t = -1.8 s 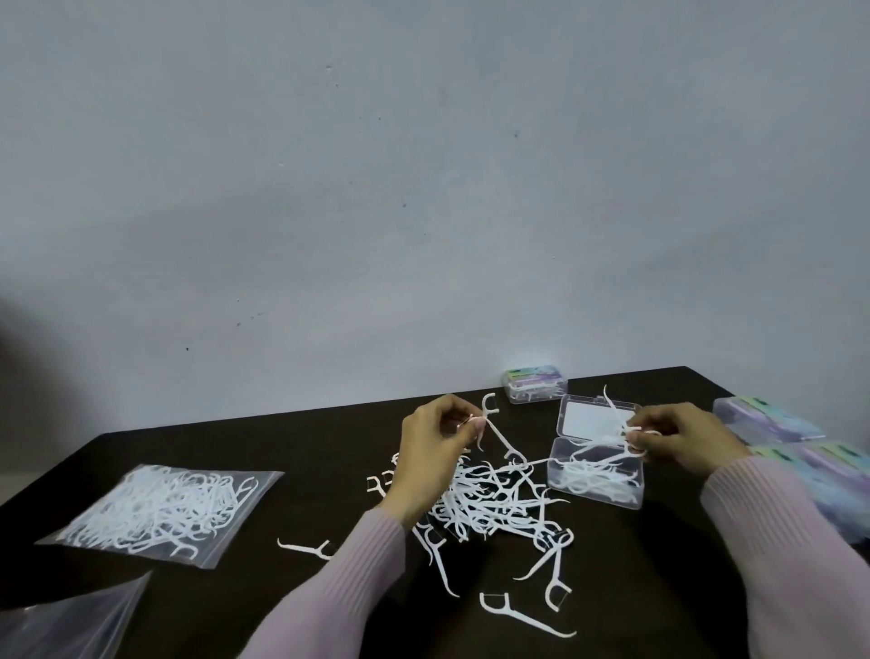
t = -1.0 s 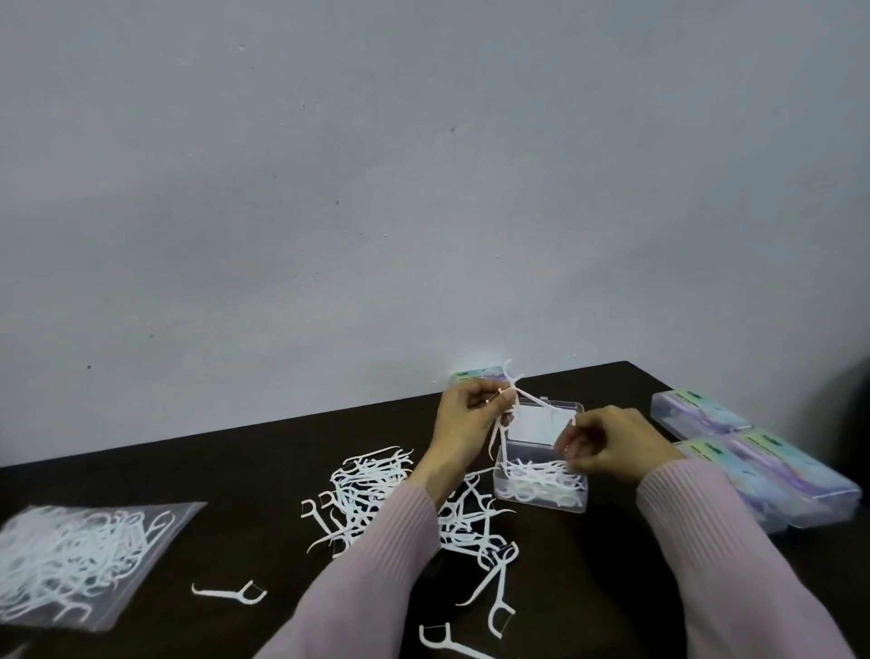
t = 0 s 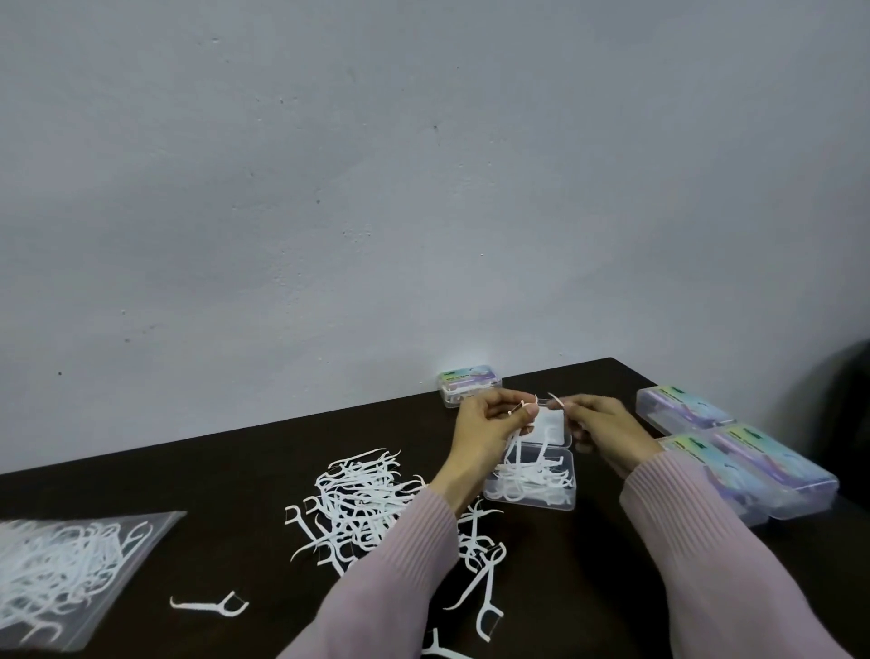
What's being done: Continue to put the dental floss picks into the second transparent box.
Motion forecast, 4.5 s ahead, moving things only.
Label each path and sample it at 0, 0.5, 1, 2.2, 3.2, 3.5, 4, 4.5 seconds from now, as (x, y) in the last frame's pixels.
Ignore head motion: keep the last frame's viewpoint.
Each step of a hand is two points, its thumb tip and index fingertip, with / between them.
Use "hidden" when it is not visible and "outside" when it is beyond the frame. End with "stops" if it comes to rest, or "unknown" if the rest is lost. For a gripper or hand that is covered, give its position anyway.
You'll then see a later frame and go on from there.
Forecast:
bunch of white floss picks: (533, 413) (545, 422) (546, 465) hidden hidden hidden hidden hidden
left hand: (538, 407)/(538, 400) (559, 423)/(564, 410) (557, 470)/(543, 428) (515, 457)/(518, 452) (460, 461)/(470, 451) (367, 521)/(395, 486) (375, 528)/(404, 503) (375, 534)/(399, 497)
right hand: (564, 405)/(546, 403) (558, 418)/(559, 407) (558, 430)/(549, 421) (540, 468)/(541, 460) (487, 471)/(473, 463) (446, 551)/(424, 466) (436, 536)/(421, 502) (429, 533)/(434, 500)

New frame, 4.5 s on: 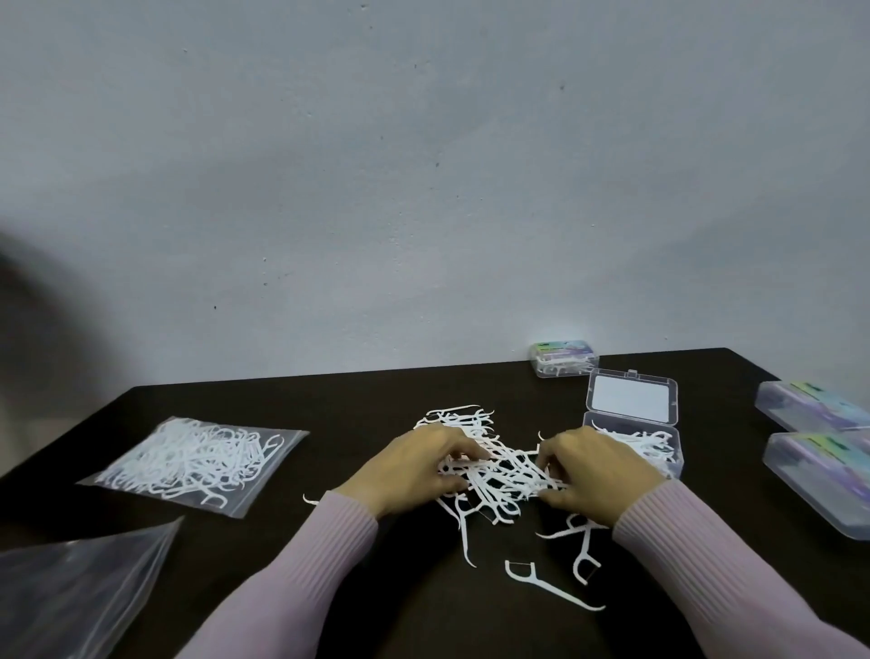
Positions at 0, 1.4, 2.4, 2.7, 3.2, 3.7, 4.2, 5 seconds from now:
bunch of white floss picks: (533, 470) (583, 399) (626, 384) (669, 371) (685, 371) (675, 413) (643, 420) (639, 418)
left hand: (471, 476)/(495, 448) (485, 419)/(486, 415) (618, 400)/(618, 401) (599, 392)/(600, 391) (637, 418)/(642, 410) (612, 423)/(617, 399) (577, 408)/(583, 403) (613, 423)/(610, 419)
right hand: (525, 483)/(529, 456) (603, 395)/(603, 390) (647, 376)/(648, 372) (687, 369)/(687, 367) (705, 366)/(707, 364) (669, 395)/(670, 395) (644, 421)/(635, 406) (660, 391)/(667, 390)

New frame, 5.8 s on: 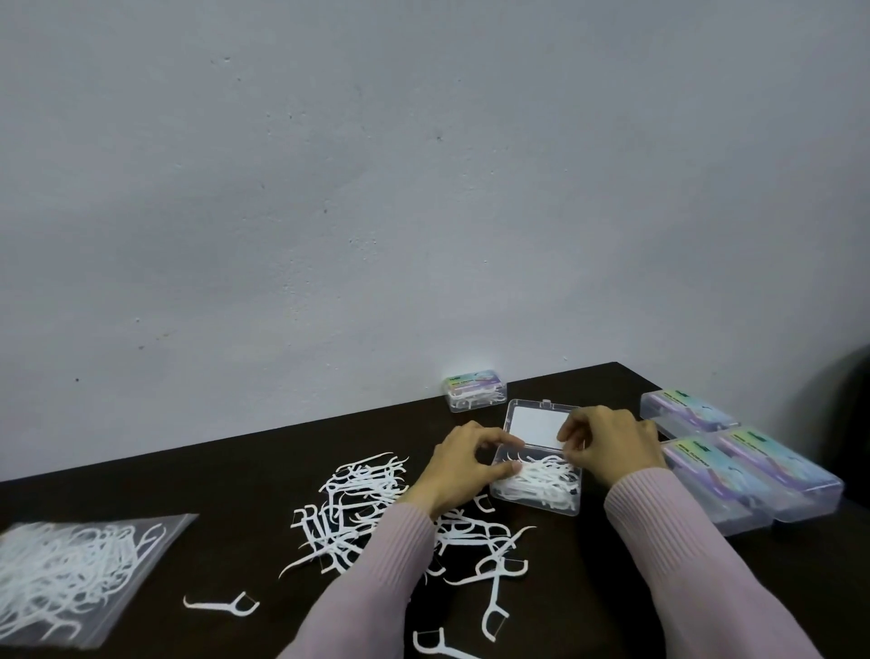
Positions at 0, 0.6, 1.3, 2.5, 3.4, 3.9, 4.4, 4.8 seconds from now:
bunch of white floss picks: hidden hidden hidden (412, 536) (389, 471) (423, 427) (485, 386) (494, 375)
bunch of white floss picks: hidden hidden hidden (451, 536) (470, 454) (535, 439) (533, 466) (538, 473)
left hand: (523, 462)/(528, 441) (522, 459)/(525, 443) (412, 510)/(425, 486) (403, 527)/(412, 511) (387, 483)/(385, 480) (423, 443)/(422, 435) (489, 394)/(483, 384) (501, 389)/(495, 377)
right hand: (564, 439)/(557, 432) (564, 457)/(571, 444) (476, 518)/(446, 485) (456, 527)/(460, 525) (494, 453)/(488, 450) (557, 444)/(553, 437) (545, 451)/(541, 439) (542, 393)/(529, 403)

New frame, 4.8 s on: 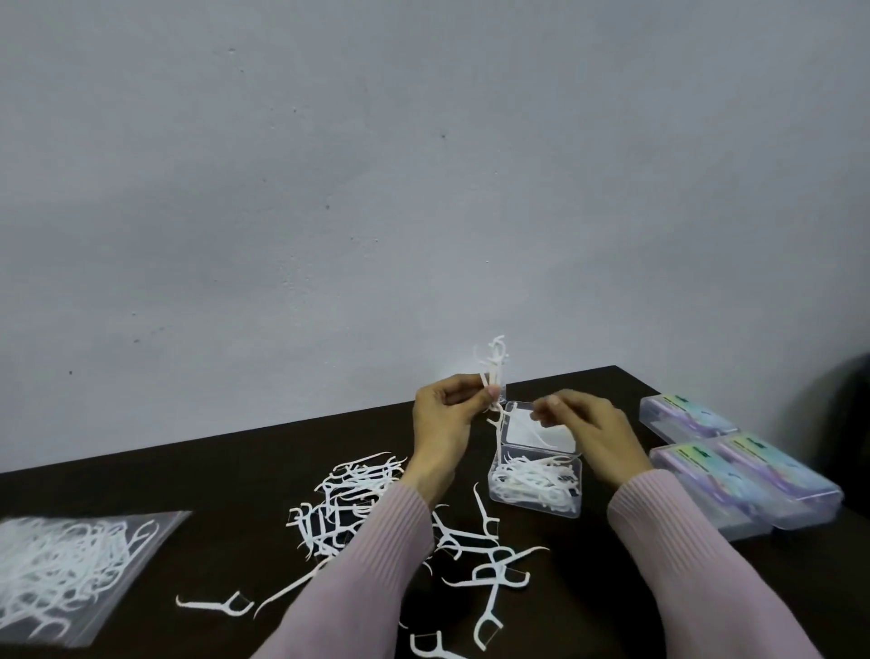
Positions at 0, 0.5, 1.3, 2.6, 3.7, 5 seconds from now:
bunch of white floss picks: (495, 376) (500, 380) (485, 388) (524, 474) hidden hidden
left hand: (501, 390)/(496, 378) (507, 393)/(504, 381) (496, 396)/(499, 393) (498, 456)/(506, 439) (527, 463)/(531, 443) (500, 454)/(513, 446)
right hand: (543, 395)/(529, 404) (518, 413)/(509, 430) (535, 435)/(525, 428) (548, 463)/(545, 455) (532, 462)/(549, 461) (522, 472)/(548, 463)

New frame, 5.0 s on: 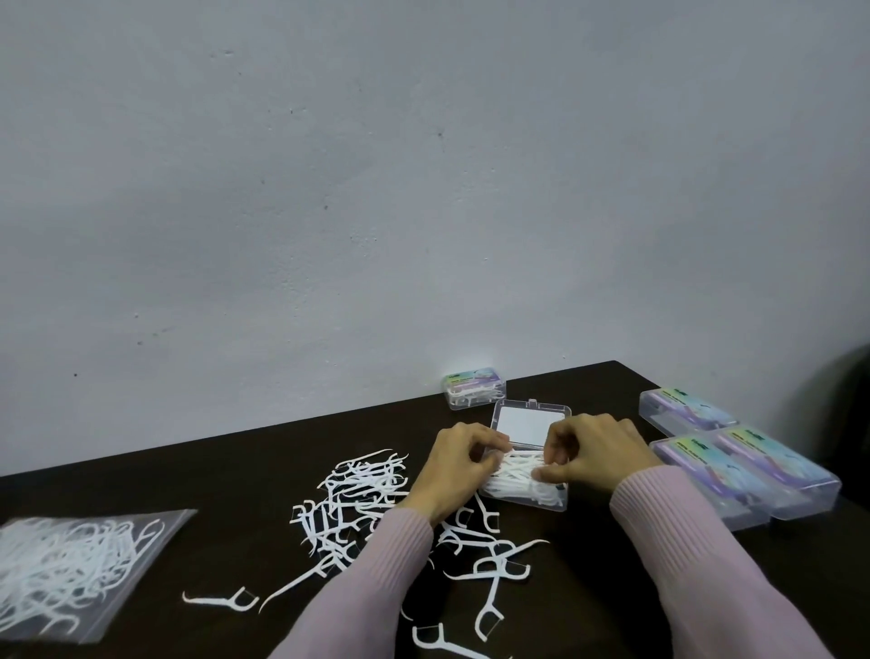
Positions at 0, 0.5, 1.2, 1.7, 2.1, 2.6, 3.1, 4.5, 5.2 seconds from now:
open transparent plastic box: (527, 459) (528, 458) (527, 458) (527, 458) (527, 458) (527, 458) (528, 458) (531, 459) (514, 482)
white floss pick: (222, 601) (222, 601) (222, 601) (222, 601) (222, 601) (222, 601) (222, 601) (222, 601) (241, 601)
white floss pick: (446, 645) (446, 645) (446, 645) (446, 645) (446, 645) (446, 645) (446, 645) (446, 645) outside
left hand: (500, 449)/(514, 441) (512, 448)/(519, 436) (508, 442)/(506, 427) (517, 457)/(522, 440) (479, 439)/(491, 420) (507, 458)/(516, 448) (510, 453)/(512, 437) (489, 440)/(500, 423) (270, 546)/(299, 516)
right hand: (523, 466)/(548, 458) (535, 455)/(535, 443) (555, 420)/(554, 415) (577, 399)/(576, 394) (555, 424)/(555, 418) (537, 443)/(525, 433) (538, 449)/(541, 444) (523, 444)/(522, 442) outside/(481, 509)

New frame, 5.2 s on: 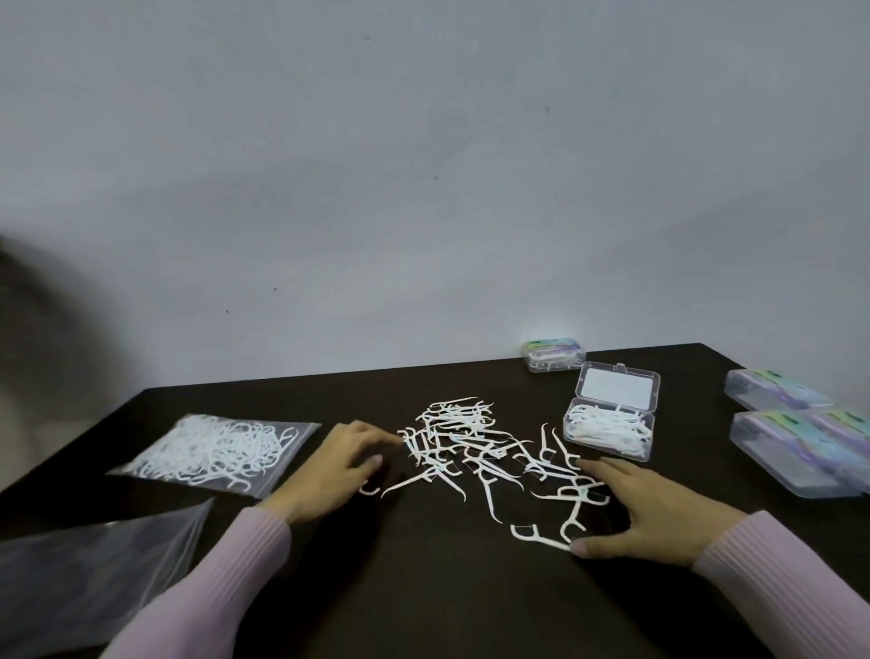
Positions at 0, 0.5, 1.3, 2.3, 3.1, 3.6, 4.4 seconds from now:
bunch of white floss picks: hidden hidden (459, 411) (512, 409) (573, 378) (580, 361) (605, 411)
bunch of white floss picks: hidden hidden hidden hidden (515, 445) (524, 422) (555, 370)
pile of white floss picks: (462, 446) (467, 452) (469, 454) (484, 463) stops
left hand: (385, 454)/(407, 435) (416, 465)/(410, 428) (434, 415)/(440, 384) (481, 446)/(484, 419) (510, 440)/(511, 431) (517, 418)/(514, 413) (565, 367)/(559, 354)
right hand: (568, 556)/(564, 449) (529, 493)/(534, 446) (465, 417)/(460, 399) (514, 413)/(514, 407) (575, 383)/(568, 365) (574, 359)/(569, 359) (615, 405)/(609, 389)

